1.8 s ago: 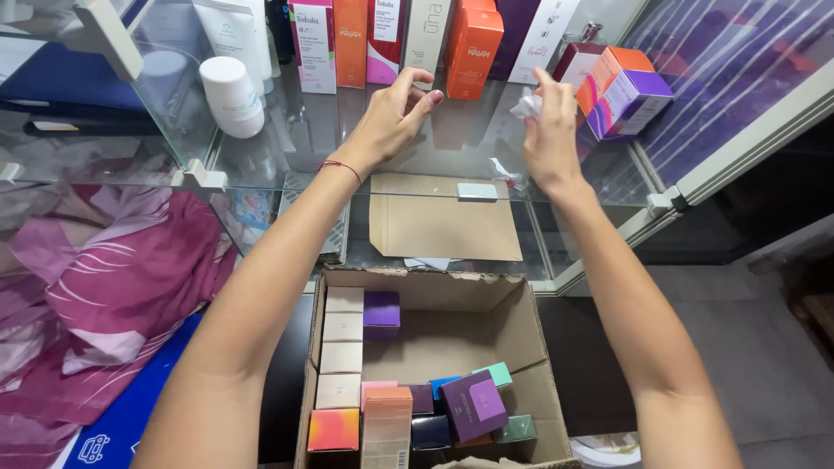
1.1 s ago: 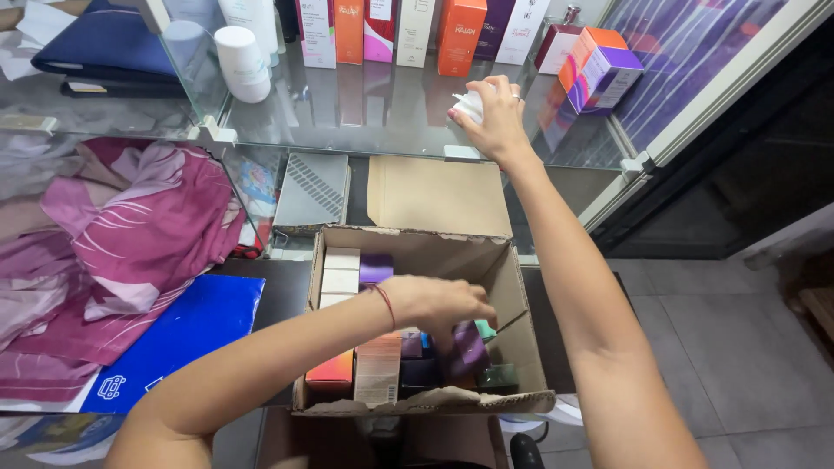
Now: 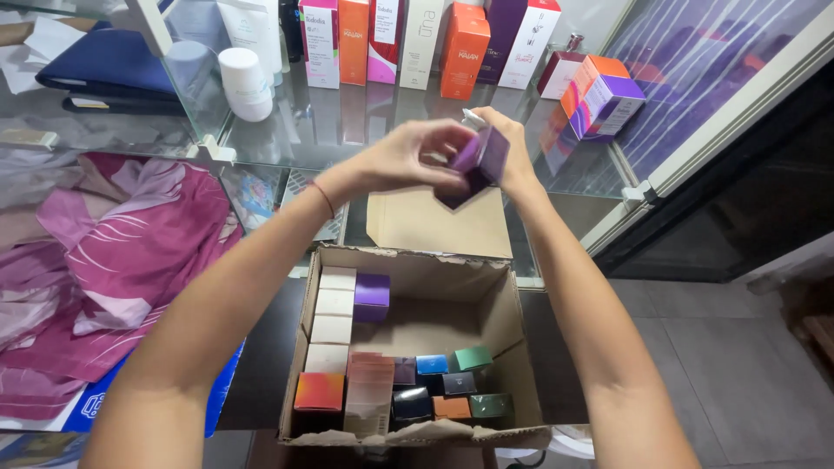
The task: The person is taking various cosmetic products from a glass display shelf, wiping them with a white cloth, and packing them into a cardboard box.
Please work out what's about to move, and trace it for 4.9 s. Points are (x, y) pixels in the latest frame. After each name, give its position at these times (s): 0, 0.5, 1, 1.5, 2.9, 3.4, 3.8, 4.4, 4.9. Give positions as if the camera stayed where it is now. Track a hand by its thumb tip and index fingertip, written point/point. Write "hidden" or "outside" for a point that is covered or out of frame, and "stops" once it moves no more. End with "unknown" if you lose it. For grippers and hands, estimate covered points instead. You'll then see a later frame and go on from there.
dark purple carton: (474, 165) (426, 80) (425, 94) (423, 56) (439, 74) (438, 68) (441, 52) (440, 51) (453, 79)
white cloth: (472, 120) (456, 77) (423, 62) (421, 78) (463, 46) (463, 69) (453, 91) (465, 69) (467, 58)
left hand: (470, 195)/(486, 142) (408, 47)/(452, 76) (423, 52)/(464, 81) (406, 31)/(440, 53) (452, 98)/(442, 57) (448, 86)/(440, 52) (444, 69)/(434, 42) (445, 70)/(424, 49) (447, 73)/(448, 52)
right hand: (469, 130)/(465, 117) (475, 102)/(455, 86) (447, 91)/(422, 68) (443, 105)/(418, 92) (474, 78)/(463, 49) (468, 88)/(455, 78) (459, 92)/(455, 93) (467, 94)/(454, 92) (482, 60)/(448, 64)

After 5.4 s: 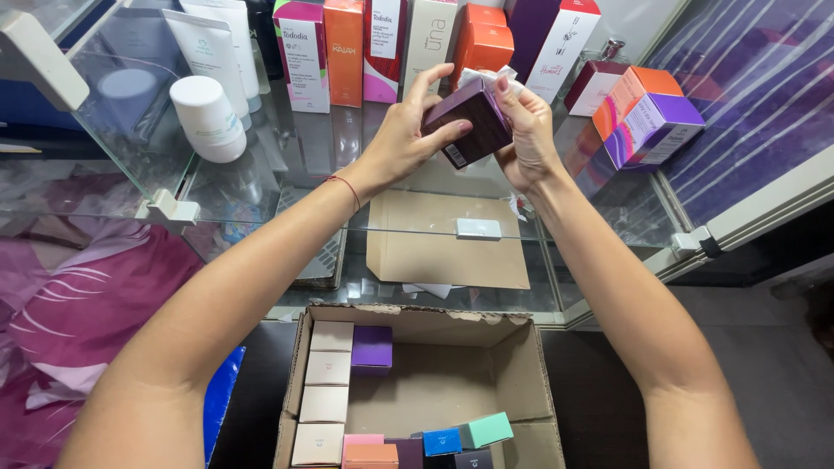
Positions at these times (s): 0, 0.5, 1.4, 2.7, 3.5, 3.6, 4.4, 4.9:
dark purple carton: (468, 124) (472, 101) (438, 81) (463, 104) (585, 85) (575, 105) (578, 102) (585, 102)
white cloth: (487, 79) (460, 147) (471, 145) (443, 149) stops
left hand: (470, 124)/(454, 68) (464, 125)/(445, 92) (446, 100)/(415, 80) (469, 119)/(454, 106) (473, 140)/(462, 80) (470, 138)/(462, 84) (464, 130)/(461, 89) (461, 127)/(459, 89)
right hand: (499, 78)/(478, 87) (472, 100)/(440, 104) (488, 116)/(491, 110) (560, 49)/(557, 89) (604, 101)/(587, 66) (609, 106)/(573, 87) (605, 97)/(579, 80) (603, 107)/(598, 72)

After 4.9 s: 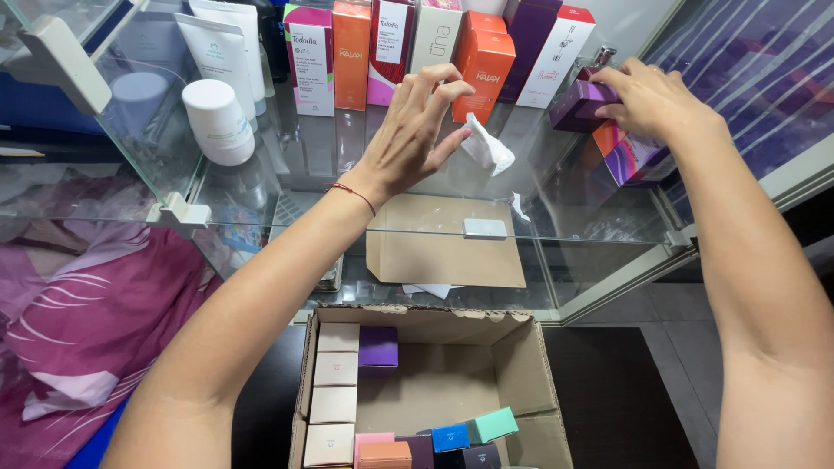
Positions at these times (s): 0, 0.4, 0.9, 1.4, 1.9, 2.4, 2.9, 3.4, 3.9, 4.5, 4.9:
dark purple carton: (581, 106) (582, 109) (596, 104) (586, 103) (594, 104) (604, 104) stops
maroon and white carton: (586, 89) (586, 89) (586, 89) (587, 85) (591, 87) (603, 82) stops
orange carton with wavy pattern: (607, 137) (607, 137) (607, 137) (607, 137) (607, 137) (629, 121) (621, 117) (629, 118) stops
violet carton with wavy pattern: (636, 163) (636, 163) (636, 163) (636, 163) (636, 163) (645, 158) (639, 151) (657, 153) stops
left hand: (468, 129)/(468, 93) (467, 129)/(468, 95) (466, 129)/(468, 95) (463, 130)/(466, 96) (461, 130)/(465, 97) (464, 130)/(470, 98) (459, 128)/(466, 97) (462, 133)/(476, 115) (441, 151)/(436, 143) (414, 141)/(410, 162) (417, 144)/(413, 164)
right hand: (599, 110)/(594, 78) (605, 108)/(594, 83) (621, 107)/(619, 76) (594, 114)/(589, 119) (603, 110)/(597, 114) (646, 212)/(657, 96) (646, 184)/(649, 91) (645, 180)/(646, 88) (569, 280)/(544, 213) (383, 358)/(381, 316) (383, 375)/(384, 328)

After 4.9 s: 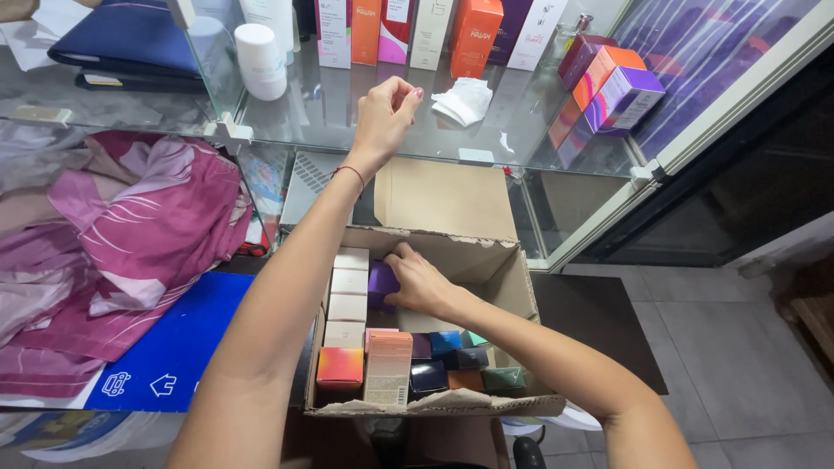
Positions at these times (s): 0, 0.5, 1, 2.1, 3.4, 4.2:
violet roll-on carton: (382, 284) (450, 188) (436, 70) (433, 70) (435, 60) (436, 60)
left hand: (419, 88)/(415, 107) (387, 57)/(409, 75) (461, 100)/(445, 43) (442, 78)/(439, 38) (461, 82)/(440, 50) (460, 89)/(446, 37)
right hand: (387, 304)/(388, 265) (465, 205)/(465, 144) (441, 71)/(434, 63) (448, 59)/(437, 83) (480, 64)/(450, 59) (475, 41)/(465, 89)

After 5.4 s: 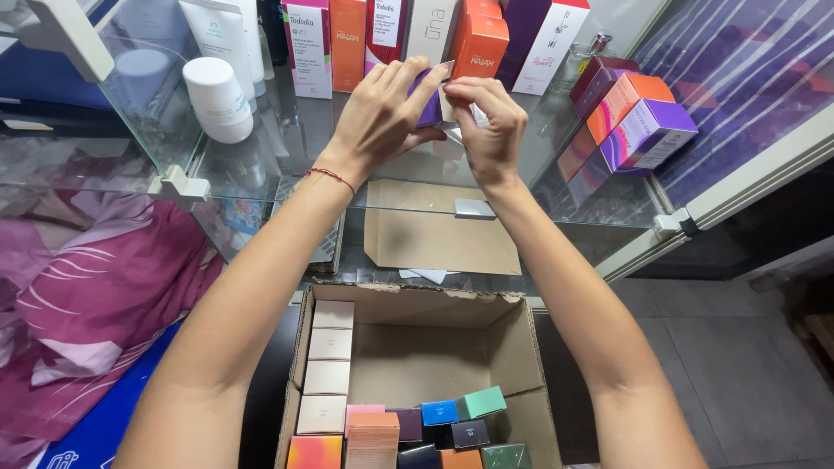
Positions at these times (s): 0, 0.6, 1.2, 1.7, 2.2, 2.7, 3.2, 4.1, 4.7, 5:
white cloth: (456, 133) (456, 133) (456, 133) (456, 133) (456, 133) (456, 133) (475, 117) (469, 64) (455, 92) (453, 81)
violet roll-on carton: (430, 104) (398, 54) (358, 44) (343, 72) (345, 81) stops
white roll-on bottle with purple label: hidden (427, 124) (473, 83) (430, 119) (423, 127) (418, 123) (440, 107) (447, 107) (435, 90) (439, 104)
left hand: (456, 134)/(443, 64) (427, 75)/(426, 92) (373, 85)/(358, 13) (372, 94)/(301, 35) (412, 105)/(367, 55) (445, 153)/(412, 98) (461, 138)/(440, 94) (465, 137)/(440, 95) (438, 74)/(446, 86) (435, 68)/(463, 97)
right hand: (450, 92)/(446, 90) (487, 71)/(436, 100) (473, 77)/(490, 65) (413, 124)/(427, 84) (400, 145)/(429, 70) (452, 130)/(469, 85) (455, 124)/(452, 104) (482, 93)/(469, 66) (473, 107)/(456, 93) (454, 119)/(433, 96)

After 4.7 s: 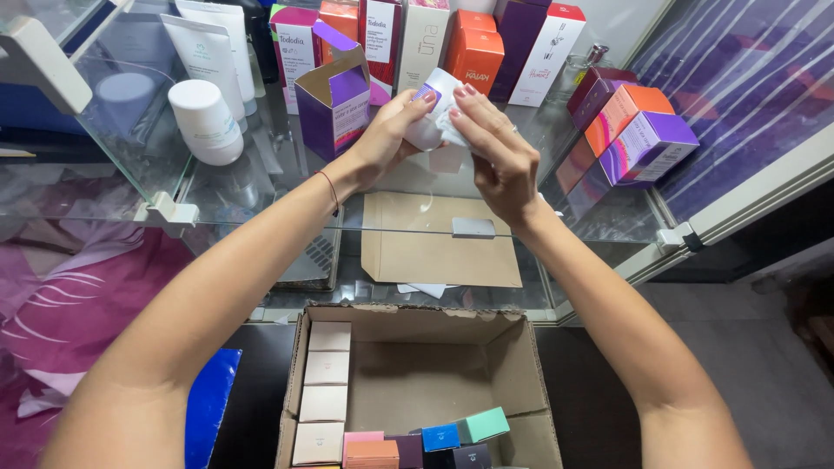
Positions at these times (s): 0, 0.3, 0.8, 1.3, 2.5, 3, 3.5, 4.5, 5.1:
white cloth: (451, 126) (446, 112) (416, 132) (454, 116) (463, 107) (463, 131) (462, 149) (483, 119) (430, 148)
white roll-on bottle with purple label: (431, 108) (435, 123) (441, 99) (438, 116) (448, 101) (456, 118) (448, 104) (440, 104) (467, 118)
left hand: (434, 94)/(442, 104) (431, 87)/(460, 115) (422, 82)/(458, 114) (439, 97)/(460, 98) (444, 113)/(470, 118) (470, 159)/(454, 104) (455, 133)/(441, 89) (439, 136)/(433, 79) (473, 156)/(460, 91)
right hand: (470, 127)/(452, 114) (451, 139)/(429, 117) (437, 159)/(407, 146) (479, 125)/(453, 91) (459, 136)/(463, 78) (491, 106)/(446, 116) (470, 108)/(438, 141) (479, 115)/(474, 93) (443, 140)/(466, 104)

